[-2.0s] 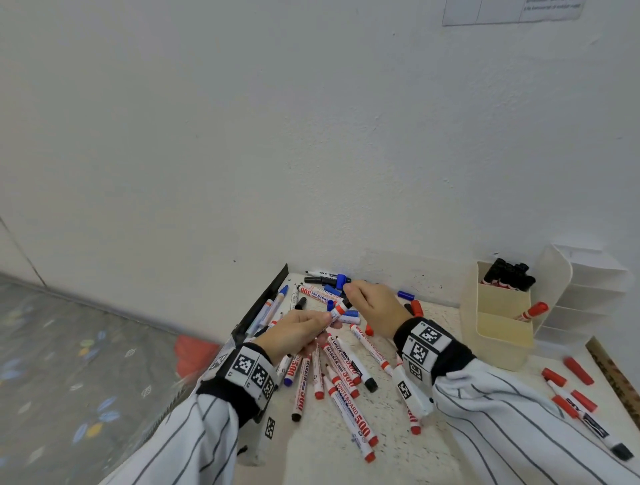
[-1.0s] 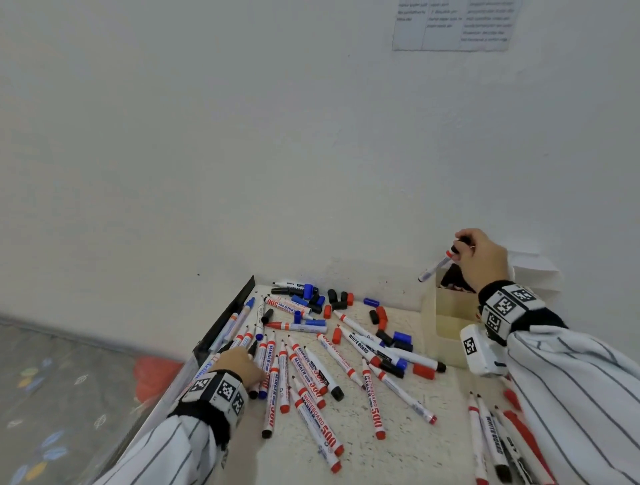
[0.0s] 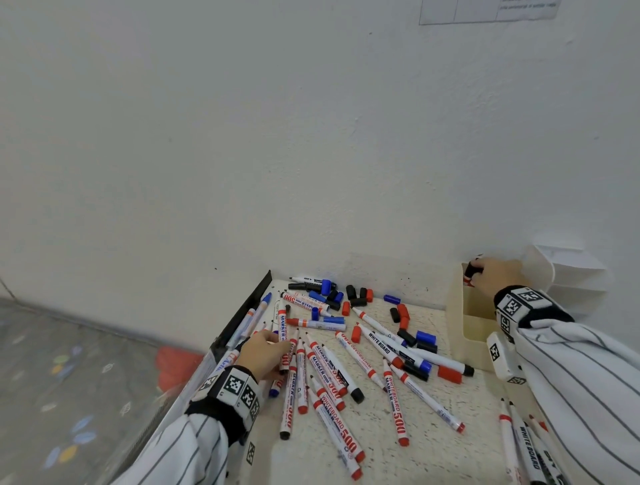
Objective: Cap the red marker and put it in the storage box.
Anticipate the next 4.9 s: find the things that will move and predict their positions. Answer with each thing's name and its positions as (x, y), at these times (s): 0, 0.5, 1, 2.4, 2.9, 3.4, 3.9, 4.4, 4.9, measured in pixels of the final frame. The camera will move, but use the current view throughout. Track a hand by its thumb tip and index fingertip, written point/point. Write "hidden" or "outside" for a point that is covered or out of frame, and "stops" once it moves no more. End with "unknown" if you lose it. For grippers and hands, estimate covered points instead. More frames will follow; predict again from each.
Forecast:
white marker with red label, black ink: (282, 328) (284, 330) (298, 337) (328, 334) (313, 334) (306, 349) (324, 334) (410, 275) (496, 258)
black marker cap: hidden hidden hidden (349, 323) (327, 322) (313, 343) (343, 311) (436, 255) (525, 238)
white marker with black neck: hidden hidden hidden hidden hidden hidden (274, 374) (273, 362) (288, 327)
left hand: (291, 340)/(286, 341) (287, 334)/(291, 345) (298, 341)/(297, 345) (319, 339)/(325, 327) (308, 336)/(314, 354) (307, 334)/(296, 370) (255, 363)/(261, 361) (279, 377)/(271, 384) (298, 345)/(288, 339)
right hand: (478, 274)/(471, 267) (433, 282)/(426, 278) (383, 324)/(384, 314) (344, 303)/(351, 329) (324, 297)/(336, 326) (307, 317)/(316, 346) (340, 298)/(342, 308) (435, 255)/(433, 244) (528, 236)/(521, 228)

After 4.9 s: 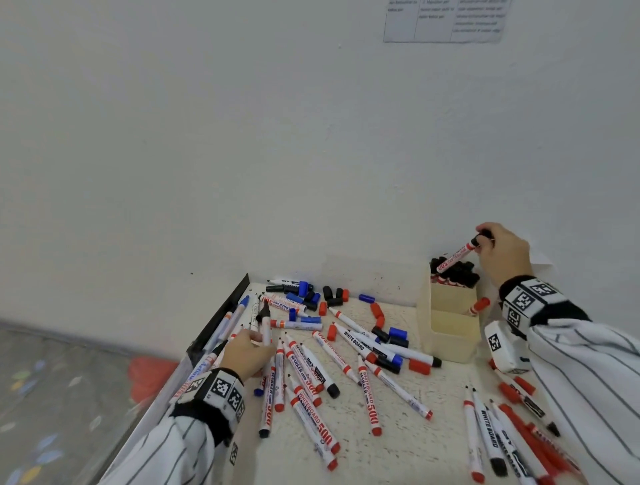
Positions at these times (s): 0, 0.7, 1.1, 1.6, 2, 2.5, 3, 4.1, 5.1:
white marker with red label, black ink: (457, 256) (434, 275) hidden hidden hidden hidden hidden hidden hidden
black marker cap: (482, 237) (436, 265) hidden hidden hidden hidden hidden hidden hidden
white marker with black neck: (265, 328) (271, 325) (278, 325) (280, 327) (280, 327) (283, 326) (313, 332) (365, 350) (525, 273)
long black marker cap: (388, 365) (388, 365) (388, 365) (388, 365) (388, 365) (387, 351) (367, 317) (388, 345) (548, 272)
left hand: (275, 345)/(265, 340) (276, 339)/(273, 325) (282, 339)/(279, 328) (284, 339)/(281, 329) (284, 340)/(281, 331) (285, 337)/(283, 327) (303, 345)/(309, 323) (365, 348)/(371, 344) (375, 388)/(375, 381)
right hand: (484, 235)/(478, 229) (442, 272)/(437, 265) (431, 282)/(432, 269) (387, 353)/(382, 339) (375, 361)/(378, 352) (383, 334)/(379, 335) (365, 320)/(359, 306) (388, 341)/(383, 347) (538, 269)/(543, 264)

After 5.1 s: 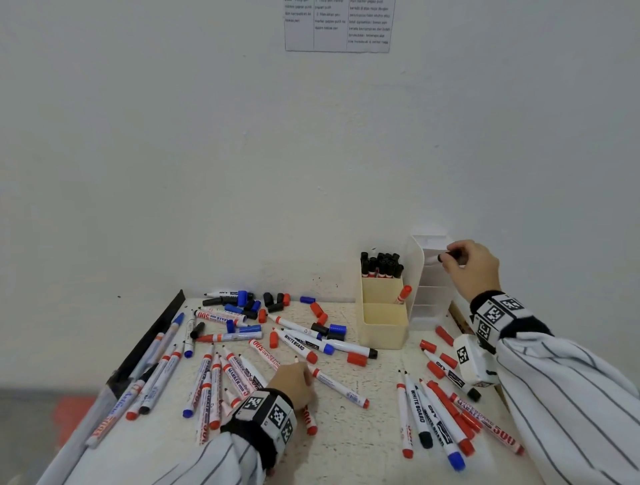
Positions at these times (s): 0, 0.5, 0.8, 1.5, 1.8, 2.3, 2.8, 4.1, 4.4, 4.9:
white marker with black neck: (436, 259) (422, 260) (418, 261) hidden hidden hidden hidden hidden hidden hidden
long black marker cap: (452, 256) (433, 258) (429, 258) stops
red whiteboard marker: (307, 415) (295, 384) (283, 371) (246, 349) (244, 364) (271, 370) (271, 375) (283, 373) (262, 372) (227, 396)
wide red marker cap: (357, 360) (357, 360) (357, 360) (355, 359) (352, 366) (316, 338) (304, 356) (302, 356) (326, 333) hidden
left hand: (314, 387)/(314, 380) (299, 365)/(299, 356) (287, 367)/(283, 346) (247, 351)/(253, 355) (250, 368)/(250, 352) (265, 372)/(272, 359) (279, 377)/(283, 361) (284, 359)/(300, 376) (267, 366)/(278, 377) (237, 372)/(236, 373)
right hand: (445, 254)/(449, 249) (428, 260)/(430, 254) (423, 261)/(427, 254) (357, 365)/(348, 352) (351, 370)/(346, 360) (312, 341)/(304, 330) (294, 338)/(299, 357) (298, 341)/(292, 346) (323, 323)/(319, 327) (339, 368)/(331, 365)

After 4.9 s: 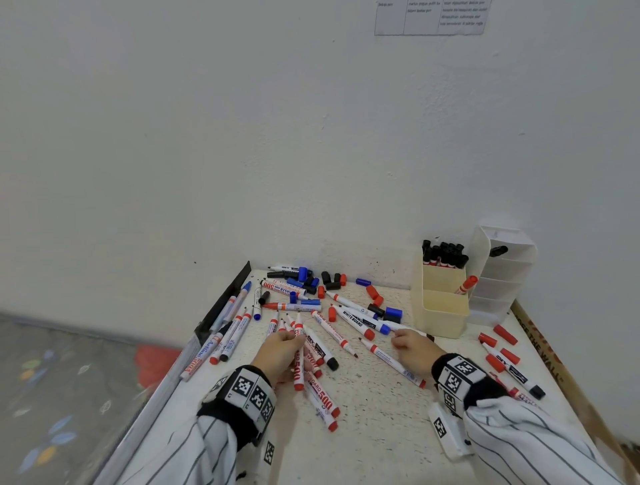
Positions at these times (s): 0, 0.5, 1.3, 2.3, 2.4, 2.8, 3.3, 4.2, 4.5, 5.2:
red whiteboard marker: (298, 355) (288, 355) (293, 333) (335, 340) (339, 333) (348, 338) (420, 270) (457, 287) (454, 288) (447, 287)
small red marker cap: (332, 314) (332, 314) (325, 306) (355, 326) (356, 323) (359, 328) (438, 249) (467, 281) (461, 282) (455, 280)
blue whiteboard marker: (272, 327) (272, 327) (272, 327) (272, 327) (272, 327) (272, 327) (272, 327) (272, 327) (251, 344) (263, 305)
left hand: (307, 336)/(303, 337) (294, 335)/(292, 335) (293, 336)/(291, 328) (337, 343)/(338, 330) (336, 334)/(338, 324) (346, 335)/(355, 353) (291, 342)/(294, 335) (269, 354)/(263, 364) (259, 360)/(256, 360) (266, 312)/(266, 314)
right hand: (397, 347)/(388, 344) (352, 324)/(342, 310) (319, 310)/(321, 300) (348, 304)/(363, 331) (353, 302)/(362, 329) (357, 305)/(363, 330) (427, 251)/(426, 245) (470, 285)/(465, 279) (461, 291)/(461, 282) (400, 314)/(390, 315)

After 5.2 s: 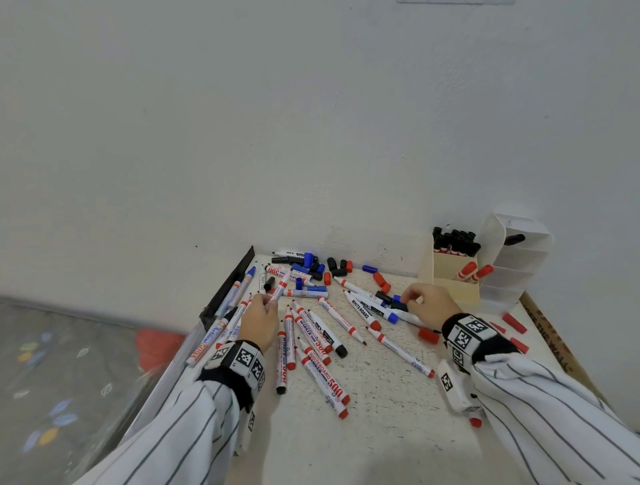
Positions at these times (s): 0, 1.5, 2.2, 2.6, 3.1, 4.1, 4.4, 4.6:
blue whiteboard marker: (277, 292) (279, 291) (307, 296) (308, 302) (330, 275) (477, 289) (469, 290) (467, 283)
blue marker cap: (317, 288) (309, 275) (329, 288) (323, 295) (351, 254) (482, 282) (488, 274) (501, 266)
white marker with black neck: (208, 340) (208, 340) (208, 340) (208, 340) (224, 329) (254, 309) (254, 311) (259, 308)
left hand: (274, 298)/(273, 300) (280, 306)/(276, 303) (309, 304)/(308, 290) (307, 305)/(306, 327) (226, 324)/(223, 330) (253, 317)/(250, 312) (255, 316)/(250, 312) (262, 313)/(254, 309)
right hand: (411, 302)/(401, 303) (307, 277)/(302, 268) (325, 270)/(334, 292) (321, 273)/(327, 297) (348, 247)/(346, 251) (475, 286)/(475, 280) (486, 274)/(483, 268) (509, 261)/(508, 256)

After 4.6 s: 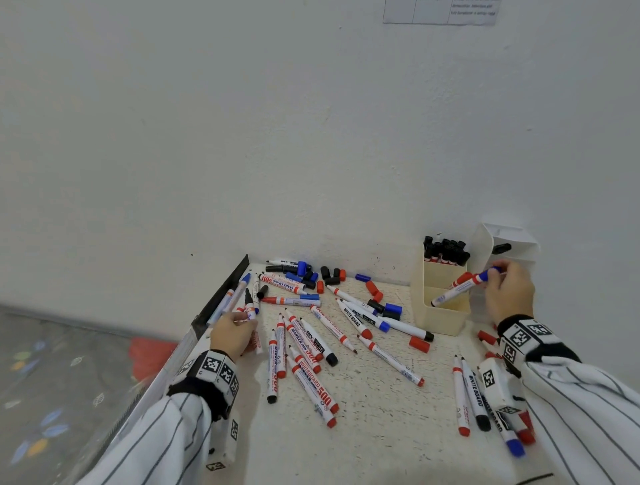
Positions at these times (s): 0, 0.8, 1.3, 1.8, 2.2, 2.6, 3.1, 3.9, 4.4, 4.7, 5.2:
blue whiteboard marker: (455, 291) (460, 300) stops
blue marker cap: (488, 274) (467, 295) stops
white marker with black neck: (251, 316) (260, 315) (249, 309) (252, 314) (255, 311) (275, 313) (282, 319) (286, 325) (283, 326) (327, 287) (517, 240)
black marker cap: (262, 292) (262, 292) (262, 292) (261, 297) (279, 279) (305, 265) (314, 285) (308, 314) (306, 316) (355, 267) (550, 229)
left hand: (253, 320)/(246, 317) (259, 322)/(257, 316) (248, 309)/(254, 315) (252, 311)/(260, 325) (256, 310)/(264, 318) (277, 316)/(281, 309) (287, 320)/(288, 308) (294, 327)/(295, 317) (296, 331)/(292, 321) (278, 331)/(268, 317) (278, 331)/(267, 329)
right hand: (496, 269)/(495, 265) (456, 294)/(461, 297) (362, 281)/(362, 282) (259, 299)/(252, 285) (272, 277)/(275, 273) (303, 265)/(298, 259) (318, 285)/(310, 272) (308, 305)/(305, 308) (302, 302)/(310, 316) (352, 260)/(352, 262) (550, 229)/(554, 222)

